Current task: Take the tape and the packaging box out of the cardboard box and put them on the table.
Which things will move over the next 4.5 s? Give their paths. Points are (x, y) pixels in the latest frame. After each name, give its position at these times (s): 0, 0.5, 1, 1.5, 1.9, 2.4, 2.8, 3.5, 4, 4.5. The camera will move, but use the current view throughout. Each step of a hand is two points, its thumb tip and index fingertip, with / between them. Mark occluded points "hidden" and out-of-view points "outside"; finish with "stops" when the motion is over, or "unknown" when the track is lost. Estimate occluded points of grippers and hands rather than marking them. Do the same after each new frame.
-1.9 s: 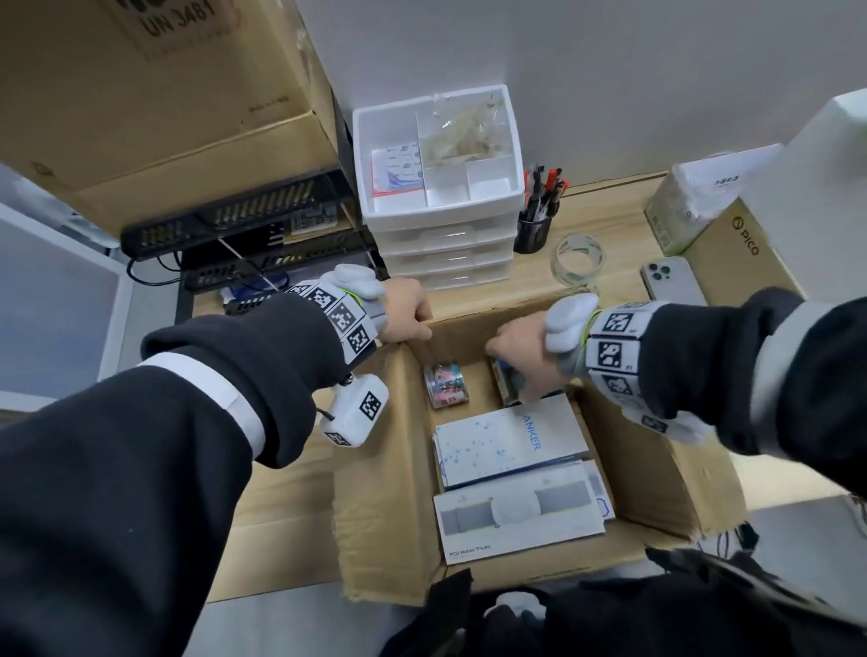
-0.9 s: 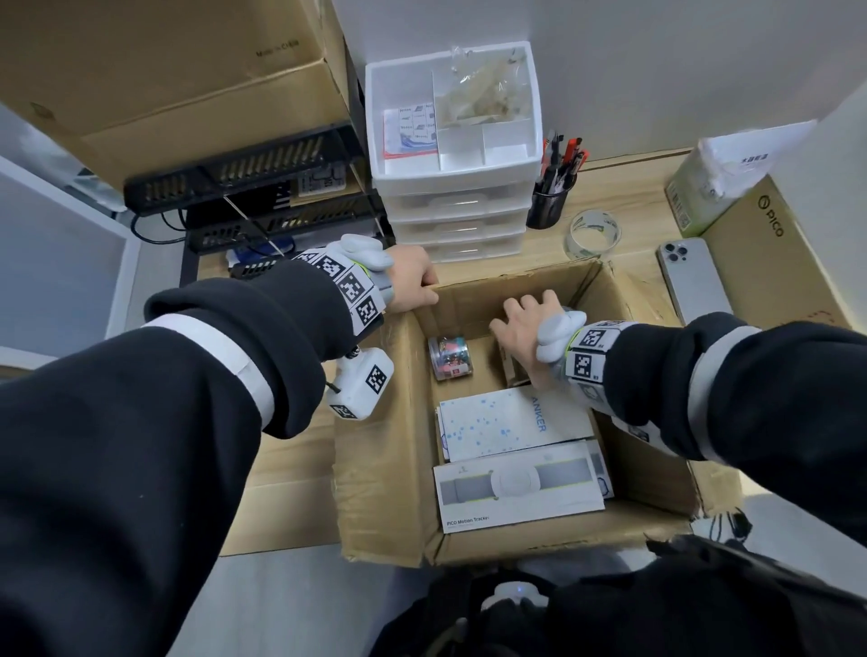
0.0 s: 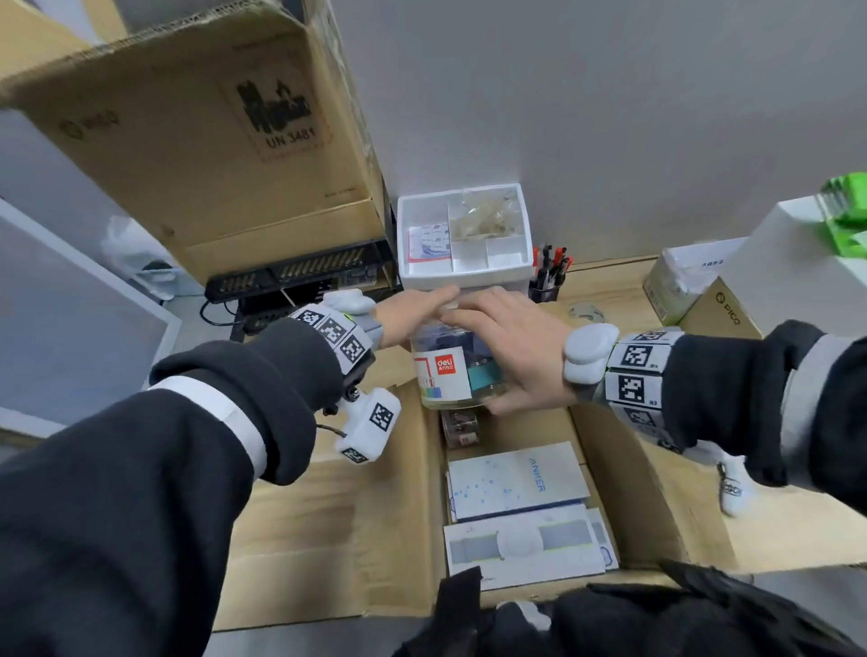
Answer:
large clear tub of binder clips: (455, 366) (431, 363) (414, 377) (406, 367) (407, 368) (406, 364) (388, 373) (308, 411) (299, 401) (283, 370)
small clear jar of colorful clips: (461, 427) (461, 427) (461, 427) (461, 427) (453, 440) (489, 407) (416, 352) (296, 380) (277, 383) (257, 352)
left hand: (463, 289)/(457, 318) (434, 347)/(434, 342) (420, 362)/(406, 321) (411, 395)/(392, 315) (412, 401)/(392, 318) (411, 393)/(401, 309) (396, 404)/(385, 316) (337, 419)/(313, 380) (319, 417)/(291, 379) (300, 377)/(266, 369)
right hand: (481, 405)/(448, 317) (446, 407)/(435, 322) (438, 420)/(416, 334) (480, 412)/(474, 409) (471, 459)/(449, 418) (494, 433)/(491, 385) (405, 373)/(431, 325) (308, 406)/(309, 371) (307, 401)/(290, 372) (283, 378)/(265, 340)

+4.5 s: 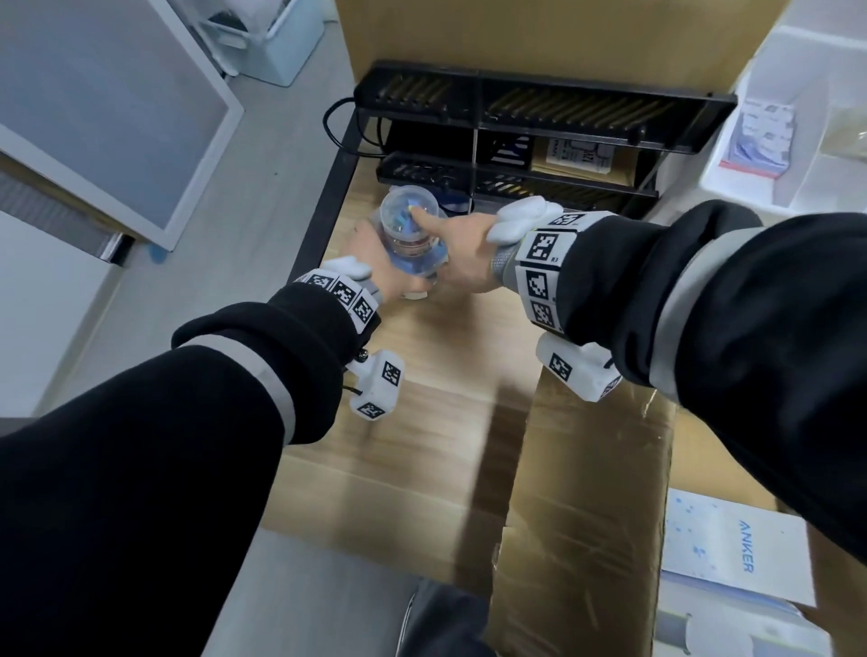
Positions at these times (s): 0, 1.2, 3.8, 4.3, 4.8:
white and blue Anker box: (738, 545) (738, 545) hidden outside outside
brown SF cardboard box: (664, 501) (664, 501) (727, 510) (727, 508) (717, 531)
left hand: (443, 273)/(387, 238) (567, 408)/(559, 417) (728, 456)/(717, 466) (757, 474)/(699, 456) outside
right hand: (435, 274)/(419, 203) (725, 501)/(715, 474) unknown

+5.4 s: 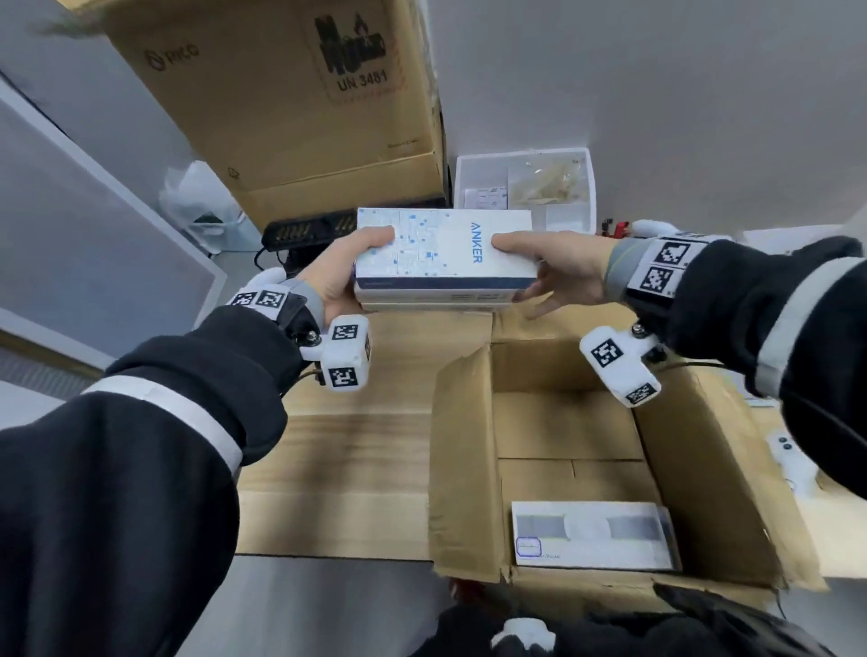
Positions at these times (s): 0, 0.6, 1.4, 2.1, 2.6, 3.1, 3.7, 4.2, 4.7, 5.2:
white and blue Anker box: (446, 253) (392, 292) (400, 308) (403, 299) stops
white Pico motion tracker boxes: (592, 535) (592, 535) (592, 535) (592, 535) (592, 535) (592, 535) (608, 532) (605, 522) (593, 367) (452, 284)
left hand: (393, 240)/(408, 252) (363, 283)/(368, 299) (383, 303)/(388, 333) (384, 302)/(386, 331) (394, 293)/(403, 341) (501, 316)/(477, 335) (494, 378)/(496, 386) (495, 372)/(493, 385) (526, 301)/(505, 352) (412, 262)/(417, 275)
right hand: (488, 246)/(494, 263) (411, 283)/(422, 291) (410, 310)/(428, 322) (410, 292)/(432, 308) (413, 292)/(410, 302) (532, 374)/(525, 384) (588, 522)/(594, 508) (618, 535)/(592, 503) (610, 386)/(573, 372) (478, 281)/(485, 297)

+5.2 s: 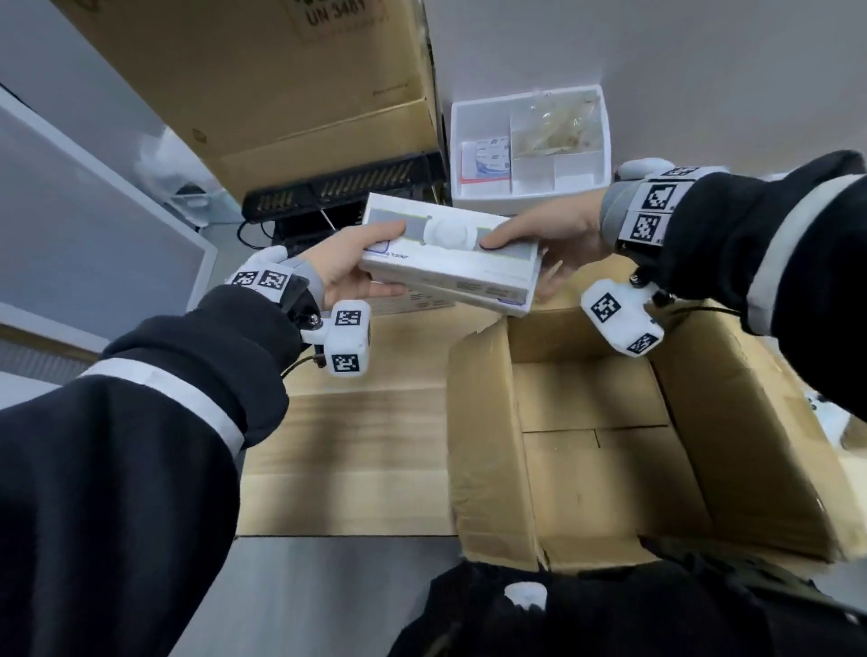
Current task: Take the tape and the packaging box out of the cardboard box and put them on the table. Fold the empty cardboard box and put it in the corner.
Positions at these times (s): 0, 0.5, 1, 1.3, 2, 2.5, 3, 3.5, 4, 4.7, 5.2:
white Pico motion tracker boxes: (451, 253) (389, 219) (386, 239) (385, 241) (381, 241) (395, 243) (395, 243) (395, 243) (395, 243) hidden hidden
brown SF cardboard box: (616, 433) (616, 433) (616, 433) (616, 433) (616, 433) (616, 433) (627, 429) (637, 419) (660, 410) (651, 399) (613, 388)
left hand: (405, 230)/(411, 245) (363, 207)/(359, 231) (365, 244)/(357, 264) (367, 251)/(367, 266) (398, 244)/(407, 293) (495, 306)/(466, 331) (508, 343)/(507, 350) (503, 337)/(510, 340) (513, 323)/(502, 340) (503, 283)/(504, 319) (430, 296)/(437, 331)
right hand: (480, 248)/(489, 265) (421, 224)/(431, 230) (416, 242)/(426, 248) (416, 241)/(423, 252) (434, 228)/(432, 239) (516, 217)/(508, 225) (581, 270)/(580, 282) (568, 372)/(563, 385) (565, 365)/(564, 375) (575, 367)/(581, 385) (604, 343)/(611, 354)

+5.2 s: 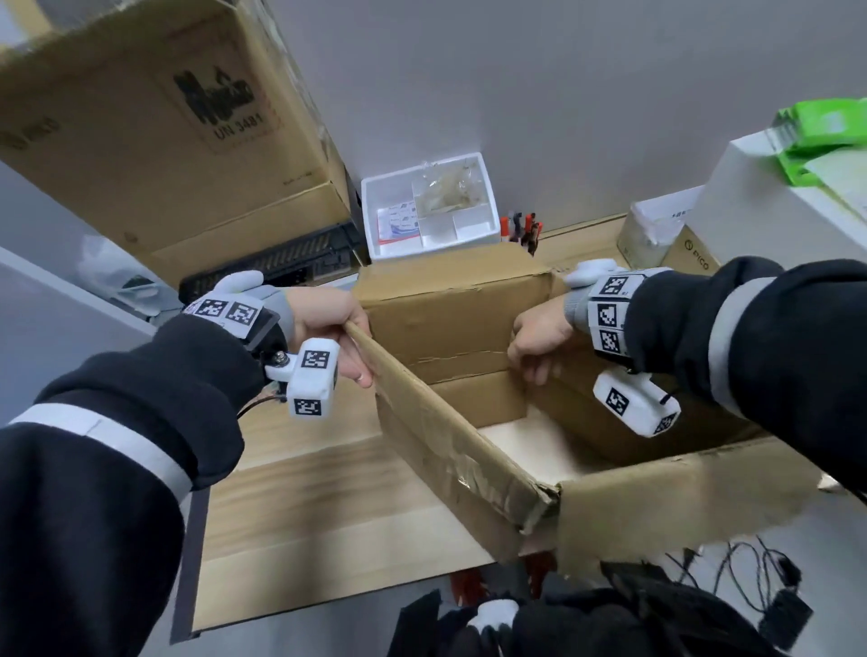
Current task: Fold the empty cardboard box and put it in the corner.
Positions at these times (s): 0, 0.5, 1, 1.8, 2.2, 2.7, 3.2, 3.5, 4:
brown SF cardboard box: (542, 406) (504, 388) (481, 384) (471, 393) (480, 398) (460, 374) (440, 384) stops
left hand: (354, 349)/(363, 380) (289, 343)/(302, 365) (283, 340)/(290, 357) (265, 378)/(298, 362) (310, 360)/(321, 346) (320, 295)/(328, 290) (299, 292)/(309, 297) (293, 298)/(301, 292) (289, 300)/(288, 289)
right hand: (513, 366)/(521, 375) (480, 276)/(482, 243) (501, 349)/(466, 286) (502, 307)/(490, 306) (509, 312)/(498, 311) (493, 325)/(502, 304) (543, 282)/(562, 277) (568, 304)/(592, 294) (584, 310)/(597, 315)

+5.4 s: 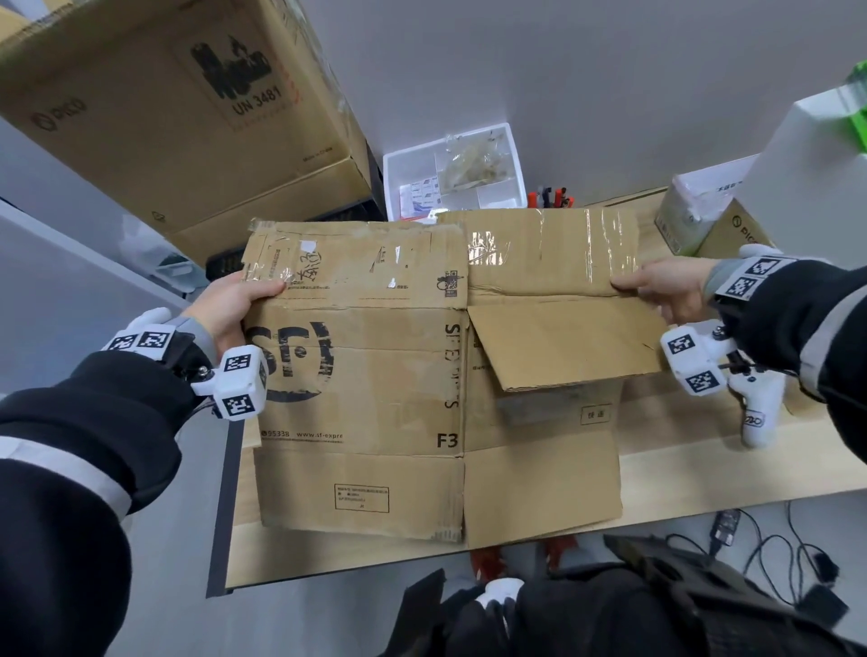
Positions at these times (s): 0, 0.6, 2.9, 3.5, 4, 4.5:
brown SF cardboard box: (454, 373) (434, 348) (448, 318) (433, 319) (442, 296) (432, 323)
left hand: (284, 286)/(286, 280) (262, 296)/(261, 297) (363, 218)/(359, 221) (379, 217)/(372, 223) (391, 324)/(386, 303) (409, 326)/(398, 313)
right hand: (612, 287)/(623, 299) (636, 316)/(605, 260) (517, 227)/(487, 264) (530, 221)/(515, 226) (542, 212)/(524, 217) (572, 282)/(572, 273)

